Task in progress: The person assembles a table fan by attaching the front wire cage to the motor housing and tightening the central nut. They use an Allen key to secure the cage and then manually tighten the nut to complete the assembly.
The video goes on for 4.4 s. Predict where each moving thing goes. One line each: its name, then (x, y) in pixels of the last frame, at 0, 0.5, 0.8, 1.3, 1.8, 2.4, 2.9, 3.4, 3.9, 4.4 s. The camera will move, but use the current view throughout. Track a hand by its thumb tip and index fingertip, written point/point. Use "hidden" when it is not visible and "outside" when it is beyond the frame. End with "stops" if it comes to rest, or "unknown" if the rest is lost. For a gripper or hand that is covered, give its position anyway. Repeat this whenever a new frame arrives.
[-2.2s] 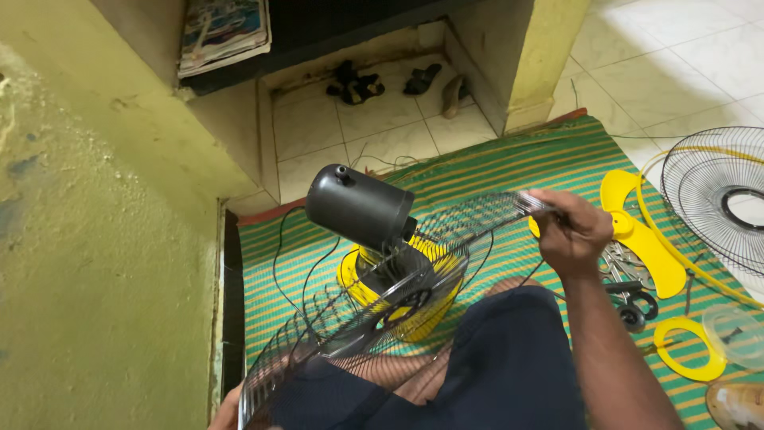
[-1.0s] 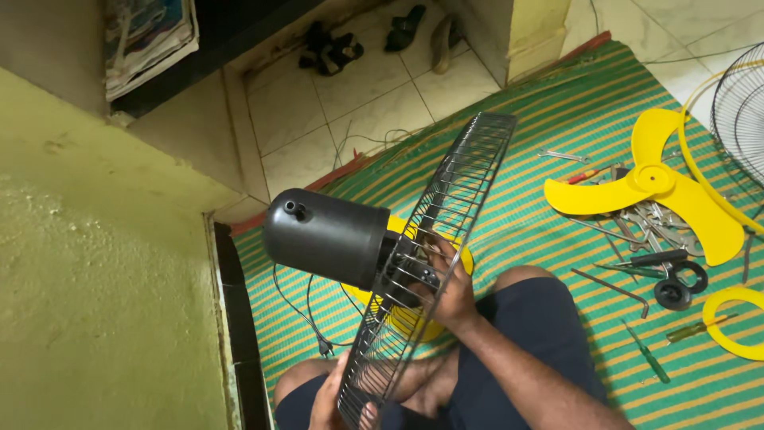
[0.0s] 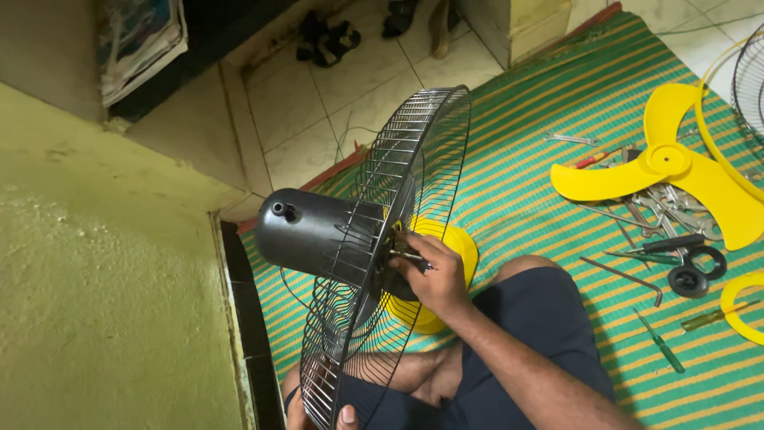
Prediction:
black rear wire fan cage: (384, 253) (383, 252) (390, 254) (393, 255) (379, 252) (385, 252) (382, 257) (376, 260) (371, 266) (386, 266)
left hand: (333, 379)/(314, 365) (335, 391)/(308, 373) (339, 392)/(306, 377) (310, 382)/(302, 356) (330, 391)/(285, 393) (356, 360)/(313, 344) (356, 371)/(311, 343) (337, 387)/(284, 373) (286, 370)/(256, 331) (313, 196)/(286, 178)
right hand: (394, 260)/(399, 233) (402, 264)/(400, 234) (387, 270)/(394, 237) (384, 269)/(389, 238) (386, 268)/(392, 233) (382, 272)/(389, 234) (384, 275)/(383, 246) (378, 279)/(381, 248) (362, 283)/(383, 225) (360, 297)/(382, 227)

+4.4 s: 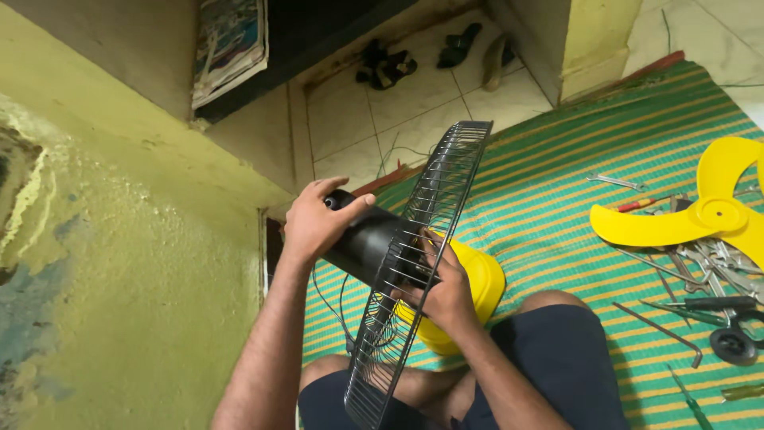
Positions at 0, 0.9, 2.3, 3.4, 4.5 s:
black rear wire fan cage: (415, 269) (269, 354) (323, 289) (428, 257) (392, 249)
black fan motor on yellow base: (392, 259) (328, 317) (336, 287) (370, 261) (370, 261)
left hand: (360, 197)/(340, 181) (225, 313)/(228, 306) (253, 255)/(254, 252) (294, 292)/(286, 275) (402, 254)/(410, 244)
right hand: (389, 293)/(417, 233) (287, 374)/(292, 289) (336, 317)/(336, 249) (409, 279)/(426, 237) (406, 257)/(403, 242)

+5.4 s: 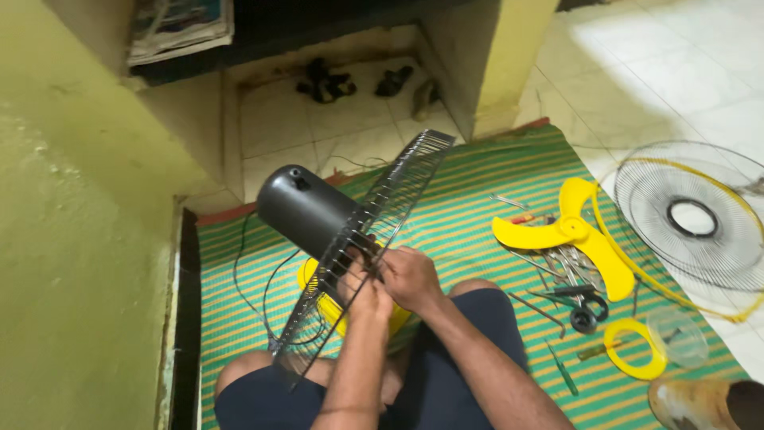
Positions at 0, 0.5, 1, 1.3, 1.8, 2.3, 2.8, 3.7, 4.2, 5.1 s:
black rear wire fan cage: (361, 253) (339, 238) (357, 244) (360, 253) (358, 251) (332, 240) (326, 234) (349, 247) (364, 255) (359, 247)
black plastic ring nut: (593, 308) (593, 308) (593, 308) (593, 308) (593, 308) (593, 308) (593, 308) (573, 311) (543, 279) (475, 210)
left hand: (358, 250)/(362, 243) (339, 244)/(353, 233) (358, 251)/(360, 244) (360, 249)/(363, 244) (361, 254)/(357, 250) (339, 256)/(350, 249) (330, 246)/(339, 237) (361, 259)/(352, 247) (359, 249)/(364, 247) (354, 245)/(366, 245)
right hand: (376, 262)/(379, 263) (365, 258)/(373, 260) (375, 262)/(379, 263) (378, 264)/(380, 263) (403, 265)/(406, 257) (538, 274)/(558, 261) (557, 318)/(603, 307) (558, 323)/(586, 309) (554, 300)/(581, 290) (472, 212)/(488, 196)

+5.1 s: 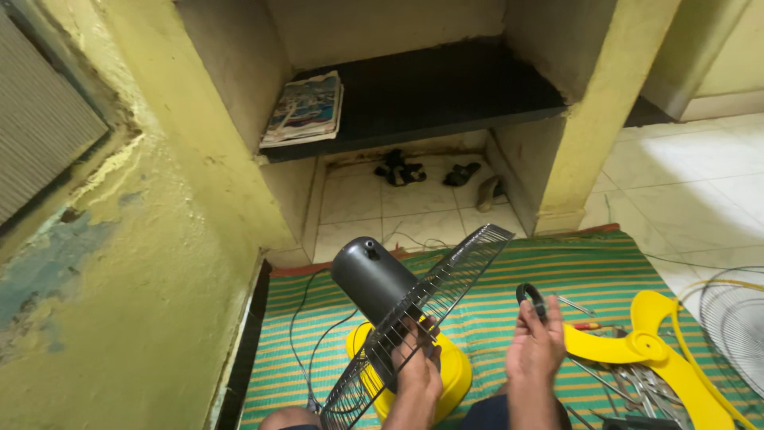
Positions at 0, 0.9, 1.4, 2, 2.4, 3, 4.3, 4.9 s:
black rear wire fan cage: (412, 320) (413, 316) (409, 316) (367, 288) (360, 284) (351, 273) (361, 251) (360, 253)
black plastic ring nut: (531, 303) (432, 348) (420, 334) (373, 298) (360, 293) (347, 280) (351, 254) (353, 256)
left hand: (407, 317)/(419, 320) (413, 330)/(421, 328) (405, 324)/(418, 326) (363, 283)/(374, 288) (355, 275)/(366, 285) (345, 263)/(356, 277) (354, 246)/(364, 257) (351, 249)/(361, 260)
right hand: (529, 306)/(548, 292) (436, 331)/(426, 336) (422, 332)/(421, 328) (377, 301)/(380, 298) (365, 299)/(368, 290) (354, 285)/(361, 283) (360, 261)/(367, 257) (358, 262)/(365, 261)

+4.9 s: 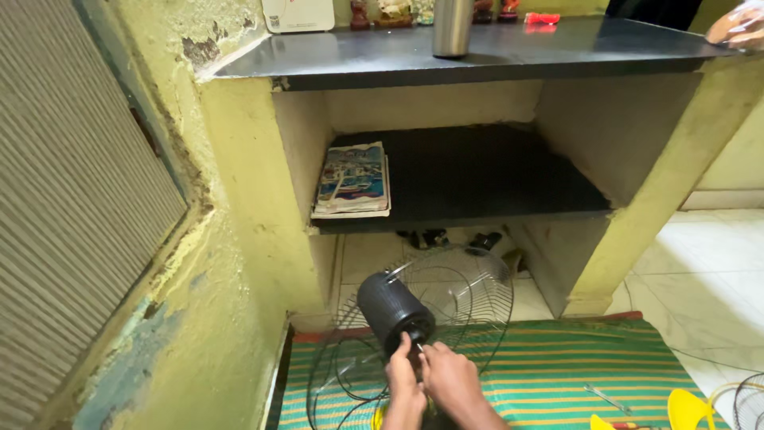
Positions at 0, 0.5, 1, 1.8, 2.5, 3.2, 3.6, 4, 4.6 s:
black plastic ring nut: (420, 354) (412, 340) (415, 338) (417, 338) (440, 379) (423, 347) (432, 354) stops
left hand: (403, 334)/(412, 348) (397, 346)/(407, 349) (416, 373)/(416, 345) (418, 360)/(419, 339) (415, 361)/(420, 340) (431, 369)/(422, 341) (427, 365)/(425, 343) stops
right hand: (421, 357)/(425, 355) (414, 347)/(421, 348) (418, 349)/(420, 350) (420, 350)/(422, 348) (440, 344)/(436, 350) (425, 331)/(425, 328) (446, 342)/(442, 341) (434, 354)/(436, 355) (433, 353)/(435, 366)

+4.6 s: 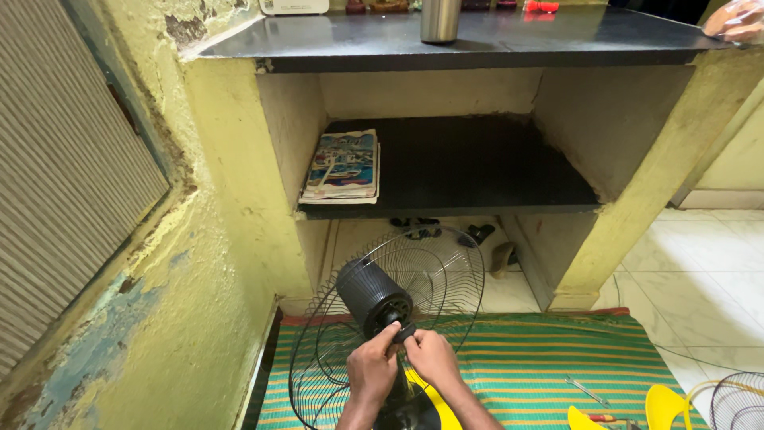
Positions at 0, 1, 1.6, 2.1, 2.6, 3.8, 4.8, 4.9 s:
black plastic ring nut: (405, 332) (390, 323) (392, 323) (394, 325) (395, 330) stops
left hand: (396, 345)/(397, 323) (376, 332)/(384, 335) (378, 329)/(382, 334) (380, 329)/(384, 334) (383, 341)/(387, 341) (381, 340)/(385, 344) (379, 339)/(413, 339) (379, 335)/(414, 336)

